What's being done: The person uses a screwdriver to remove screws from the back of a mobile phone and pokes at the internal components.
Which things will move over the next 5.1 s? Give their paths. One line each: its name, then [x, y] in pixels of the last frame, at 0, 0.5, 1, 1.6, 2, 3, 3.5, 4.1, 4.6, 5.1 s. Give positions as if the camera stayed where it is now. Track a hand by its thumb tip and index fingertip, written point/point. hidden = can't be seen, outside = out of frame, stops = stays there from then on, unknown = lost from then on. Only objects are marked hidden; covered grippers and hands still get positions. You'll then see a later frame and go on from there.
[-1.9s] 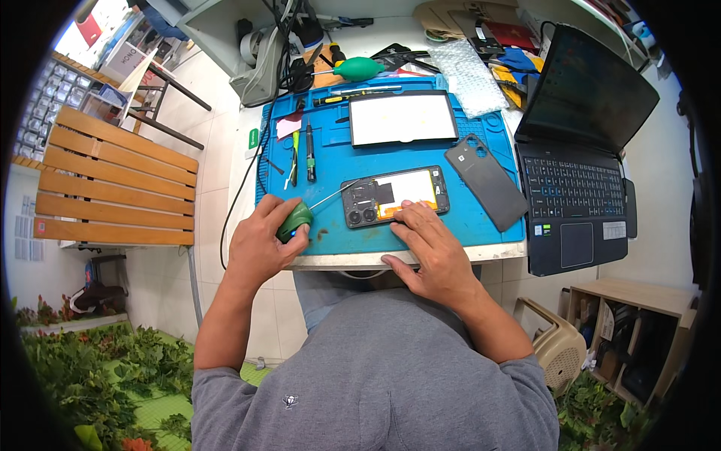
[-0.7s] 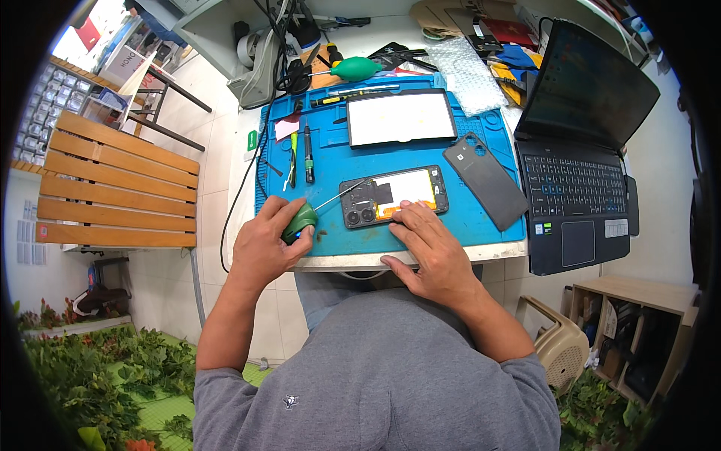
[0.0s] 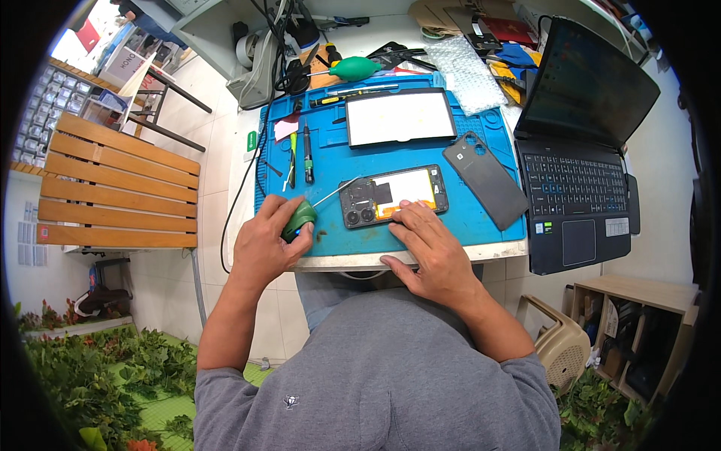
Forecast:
green-handled screwdriver with long metal shaft: [301, 216] [304, 217] [305, 216] [304, 218] [302, 217] [294, 218] [304, 214] [302, 214] [328, 252] [343, 285]
left hand: [308, 227]/[300, 200] [312, 228]/[304, 201] [309, 228]/[305, 201] [310, 229]/[303, 201] [308, 227]/[301, 200] [305, 232]/[296, 206] [311, 225]/[302, 199] [309, 225]/[301, 198] [324, 269]/[332, 232] [327, 304]/[352, 269]

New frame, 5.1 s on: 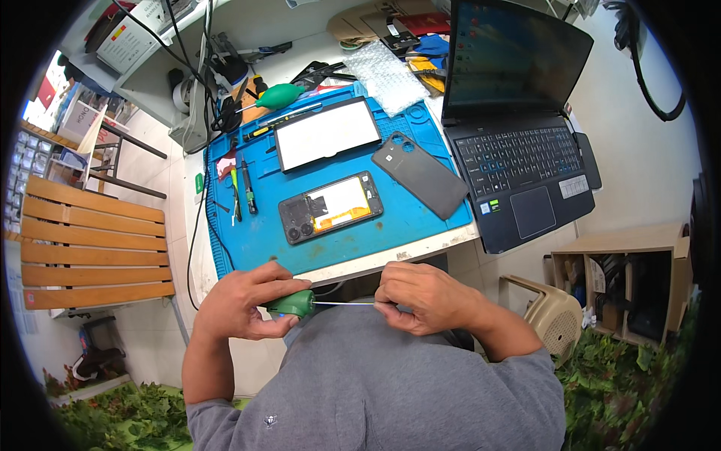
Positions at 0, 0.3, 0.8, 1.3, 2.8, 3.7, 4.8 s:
green-handled screwdriver with long metal shaft: [300, 303] [271, 255] [308, 223] [308, 220] [307, 218] [302, 201] [308, 219]
left hand: [291, 324]/[306, 287] [275, 274]/[274, 243] [310, 240]/[306, 209] [307, 236]/[305, 207] [304, 235]/[304, 204] [295, 217]/[302, 187] [309, 236]/[306, 207]
right hand: [381, 309]/[385, 305] [404, 290]/[406, 284] [350, 282]/[351, 232] [351, 280]/[351, 231] unknown

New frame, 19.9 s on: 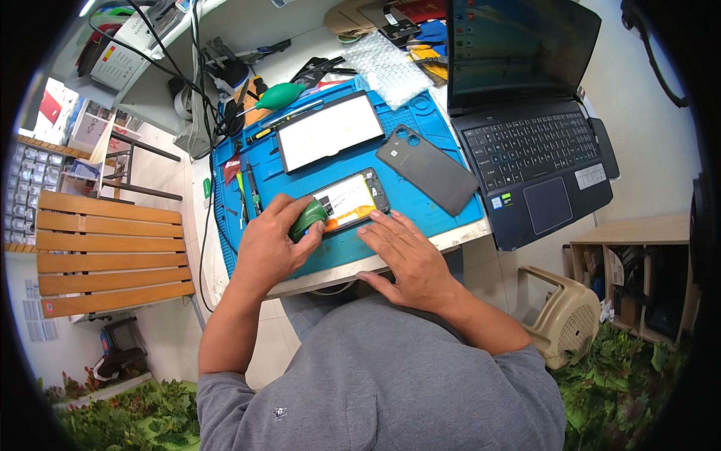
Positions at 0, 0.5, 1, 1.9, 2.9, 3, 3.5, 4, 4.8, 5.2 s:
green-handled screwdriver with long metal shaft: [314, 213] [318, 268] [303, 220] [314, 211] [317, 214] [316, 212] [318, 214] stops
left hand: [318, 226]/[311, 202] [318, 288]/[324, 252] [306, 233]/[298, 209] [319, 223]/[310, 200] [325, 227]/[312, 203] [323, 222]/[312, 201] [325, 227]/[313, 204] stops
right hand: [362, 276]/[360, 231] [397, 268]/[398, 259] [407, 251]/[404, 235] [385, 245]/[382, 211] unknown

